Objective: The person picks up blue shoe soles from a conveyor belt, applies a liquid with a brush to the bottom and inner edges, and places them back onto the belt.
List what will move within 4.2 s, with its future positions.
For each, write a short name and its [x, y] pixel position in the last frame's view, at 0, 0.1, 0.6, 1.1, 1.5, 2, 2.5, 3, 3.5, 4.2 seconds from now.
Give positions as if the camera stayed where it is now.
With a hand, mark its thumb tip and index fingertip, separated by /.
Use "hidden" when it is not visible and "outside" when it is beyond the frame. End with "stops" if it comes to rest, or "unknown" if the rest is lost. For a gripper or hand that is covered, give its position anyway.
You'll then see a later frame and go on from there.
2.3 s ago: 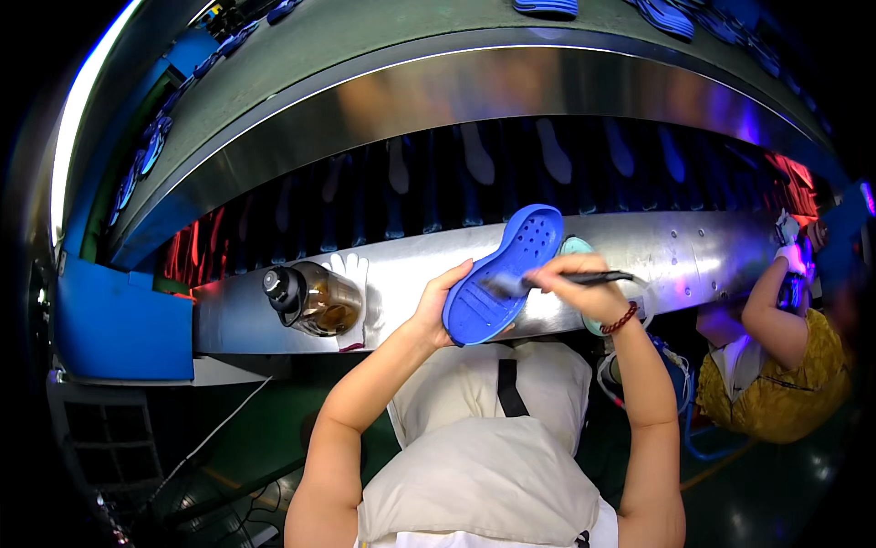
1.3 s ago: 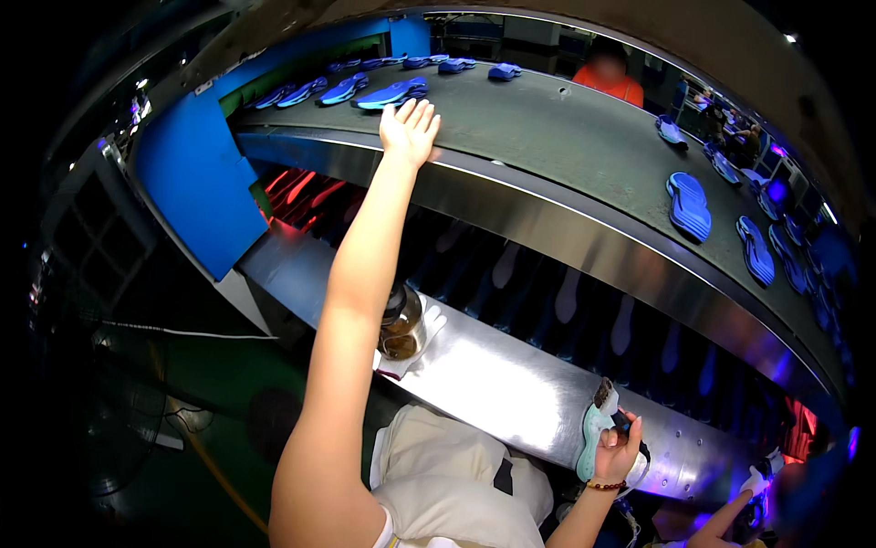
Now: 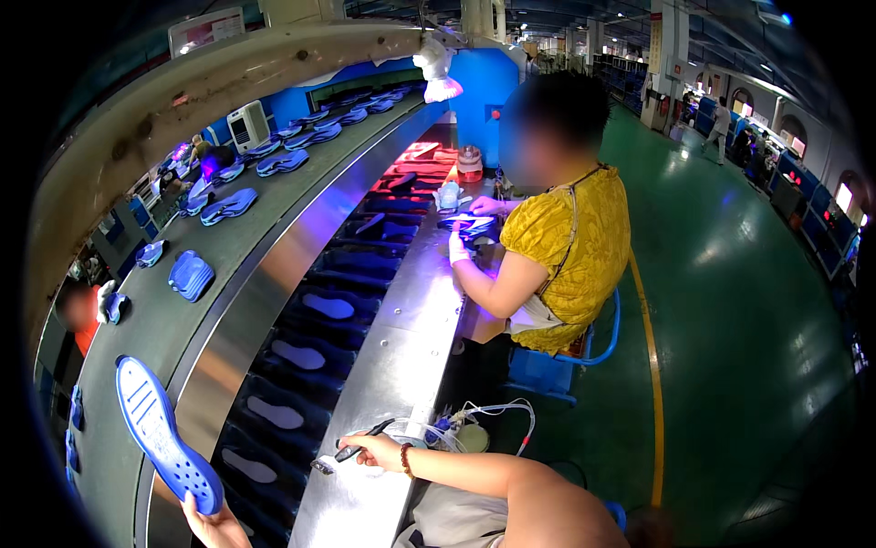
black-handled glue brush: [353, 448] [361, 442] [343, 449] [311, 479] [362, 527] [318, 513] [336, 510] [329, 514] [340, 516] [356, 510]
blue shoe sole: [167, 433] [185, 456] [330, 520] [343, 513] [316, 530] [315, 525] [275, 533] [269, 488] [333, 512] [313, 545]
left hand: [177, 495]/[181, 483] [216, 508]/[228, 493] [290, 540]/[320, 506] [300, 536]/[324, 495] outside/[301, 512] outside/[291, 504] outside/[255, 512] [264, 540]/[274, 503] [300, 525]/[326, 514] outside
right hand: [344, 438]/[342, 444] [354, 433]/[350, 439] [344, 456]/[331, 450] [306, 485]/[299, 482] [362, 539]/[350, 538] [322, 525]/[310, 521] [345, 520]/[329, 519] [334, 524]/[321, 521] [350, 525]/[333, 530] [367, 523]/[349, 524]

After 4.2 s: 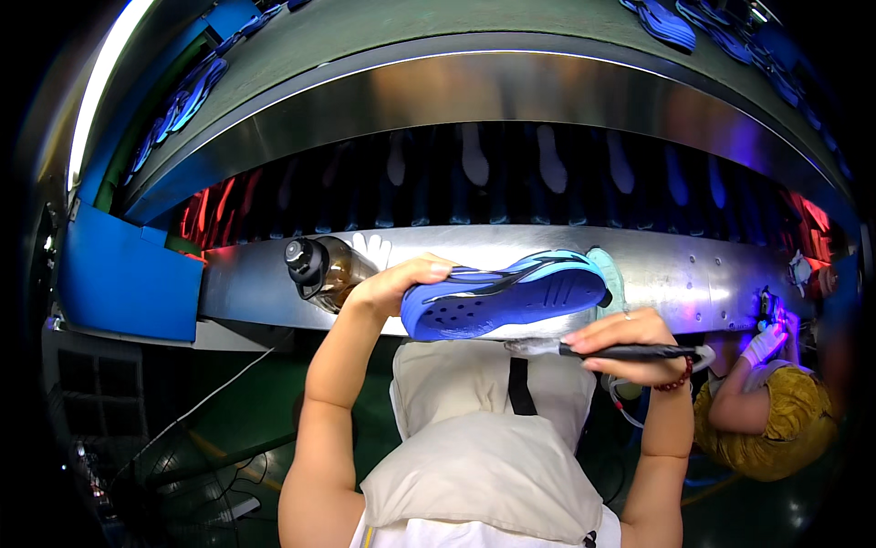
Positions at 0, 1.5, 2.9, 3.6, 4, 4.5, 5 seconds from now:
black-handled glue brush: [602, 351] [550, 329] [602, 314] [563, 308] [603, 289] [599, 282] [614, 288]
blue shoe sole: [504, 297] [504, 233] [520, 289] [505, 264] [289, 75] [219, 72] [219, 72]
blue shoe sole: [661, 23] [661, 23] [661, 23] [661, 23] [661, 23] [661, 23] [611, 8]
left hand: [438, 272]/[480, 278] [455, 243]/[511, 228] [503, 262]/[523, 265] [473, 250]/[504, 251] [219, 120]/[277, 66] outside [628, 37]/[606, 16]
right hand: [586, 365]/[580, 348] [542, 338]/[538, 320] [586, 330]/[574, 312] [542, 314]/[542, 298] [615, 287]/[604, 278] [612, 278]/[603, 272] [626, 284]/[616, 280]

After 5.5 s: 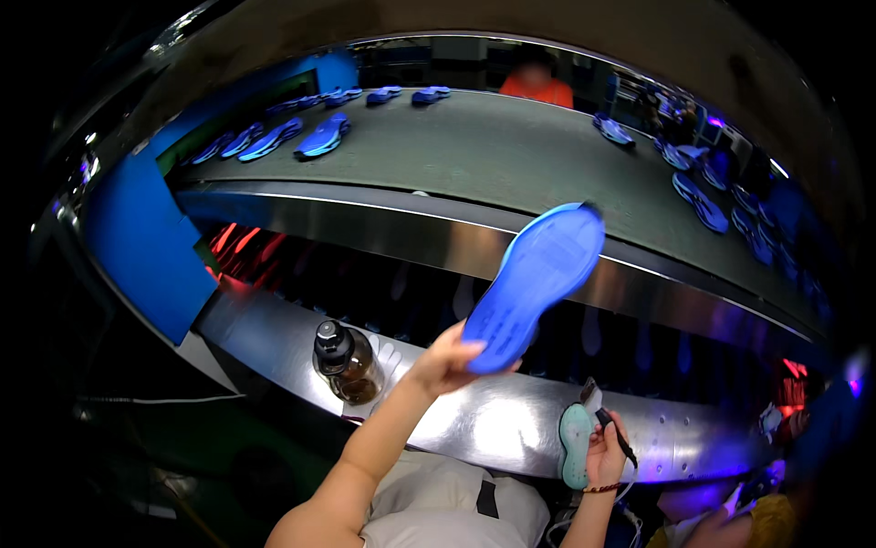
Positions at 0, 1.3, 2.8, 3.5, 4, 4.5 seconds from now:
black-handled glue brush: [608, 421] [549, 448] [564, 453] [565, 473] [568, 463] [574, 451]
blue shoe sole: [535, 285] [492, 398] [497, 367] [547, 414] [520, 428] [496, 403]
left hand: [482, 347]/[507, 320] [455, 364]/[514, 386] [447, 333]/[519, 353] [526, 399]/[541, 411] [511, 404]/[515, 416] [447, 346]/[504, 365]
right hand: [609, 425]/[611, 413] [527, 452]/[524, 438] [550, 463]/[547, 449] [540, 485]/[535, 470] [557, 474]/[551, 461] [565, 459]/[566, 440]

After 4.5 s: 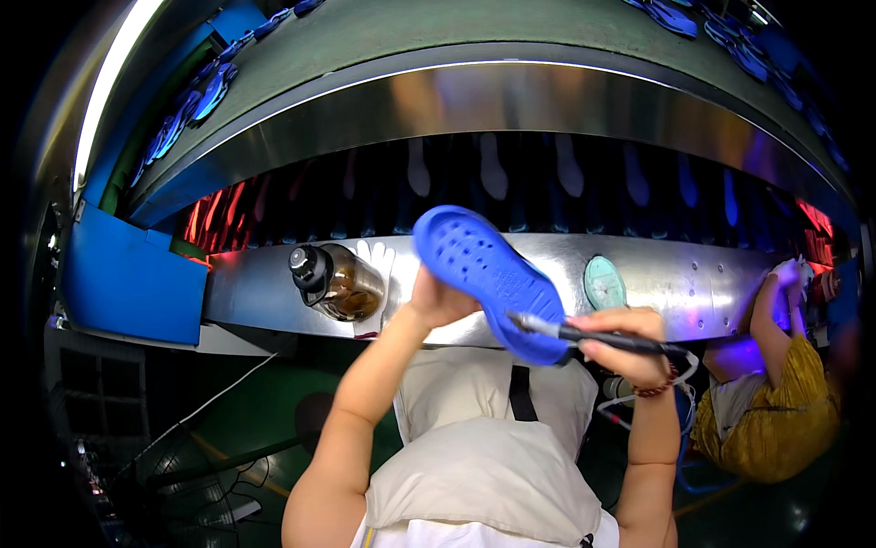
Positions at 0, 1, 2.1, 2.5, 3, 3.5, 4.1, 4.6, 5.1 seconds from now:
black-handled glue brush: [591, 337] [575, 359] [579, 355] [603, 354] [622, 323] [574, 262] [569, 245] [595, 225] [563, 271]
blue shoe sole: [493, 284] [486, 255] [530, 209] [562, 289] [550, 297] [549, 264] [543, 257] [536, 251] [533, 260]
left hand: [421, 231]/[493, 236] [418, 216]/[504, 214] [480, 210]/[531, 210] [539, 254]/[561, 271] [534, 261]/[548, 281] [536, 254]/[551, 264] [533, 253]/[546, 250] [512, 240]/[537, 243] [513, 246]/[538, 251]
right hand: [582, 348]/[579, 324] [553, 372]/[543, 352] [554, 362]/[548, 345] [584, 368]/[572, 351] [607, 341]/[597, 323] [555, 250]/[561, 271] [553, 230]/[559, 257] [575, 220]/[577, 217] [551, 270]/[558, 251]

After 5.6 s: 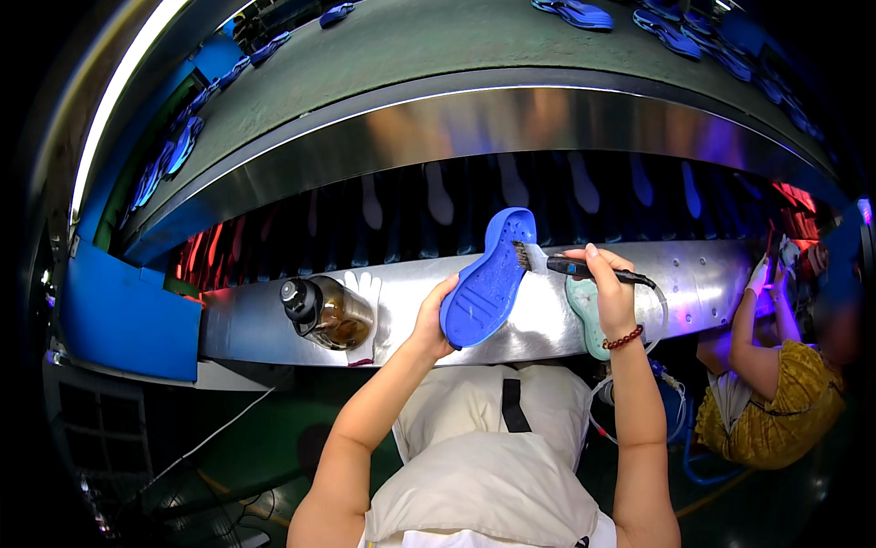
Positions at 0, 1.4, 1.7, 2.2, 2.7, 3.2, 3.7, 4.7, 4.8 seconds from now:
black-handled glue brush: [575, 266] [623, 271] [619, 277] [620, 290] [618, 295] [621, 283] [610, 272] [541, 326] [551, 349]
blue shoe sole: [489, 279] [239, 118] [225, 122] stops
blue shoe sole: [575, 12] [575, 12] [575, 12] [575, 12] [596, 17] [431, 100] [516, 293] [497, 283] [488, 286]
left hand: [454, 274]/[486, 275] [205, 156]/[234, 122] [258, 83]/[272, 80] [597, 26]/outside [568, 38]/[549, 31] [363, 170]/[369, 150] [467, 275]/[506, 279] [453, 266]/[509, 262] [442, 266]/[505, 265]
right hand: [588, 248]/[565, 256] [649, 265]/[628, 262] [630, 275]/[619, 266] [618, 297]/[617, 284] [615, 298]/[614, 287] [619, 282]/[616, 272] [612, 276]/[606, 261] [532, 326]/[530, 312] [541, 350]/[537, 337]

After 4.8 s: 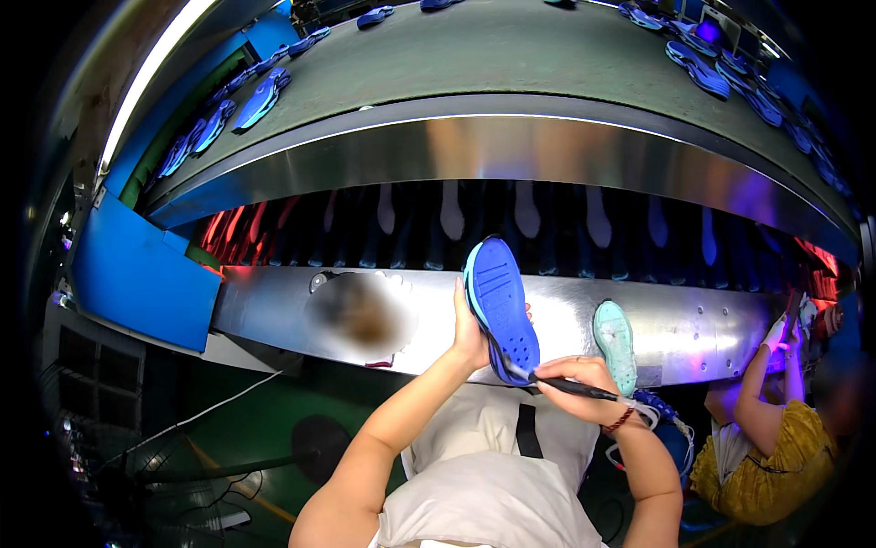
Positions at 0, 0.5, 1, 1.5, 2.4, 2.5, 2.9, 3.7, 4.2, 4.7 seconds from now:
black-handled glue brush: [556, 382] [584, 346] [576, 387] [583, 373] [608, 381] [601, 384] [620, 383] [592, 342] [592, 342] [610, 344]
blue shoe sole: [502, 310] [526, 325] [499, 290] [494, 272] [566, 329] [568, 346] [546, 337] [504, 296] [534, 321] [553, 321]
left hand: [457, 281]/[521, 290] [473, 284]/[546, 294] [434, 265]/[524, 261] [425, 248]/[517, 247] [540, 322]/[559, 327] [547, 330]/[564, 332] [515, 311]/[533, 327] [471, 261]/[527, 271] [493, 274]/[560, 289] [511, 273]/[583, 284]
right hand: [545, 382]/[543, 368] [566, 351]/[562, 336] [561, 391]/[559, 377] [567, 381]/[560, 371] [589, 395]/[580, 378] [589, 401]/[580, 387] [605, 394]/[597, 379] [577, 355]/[571, 335] [579, 348]/[575, 330] [607, 350]/[604, 331]

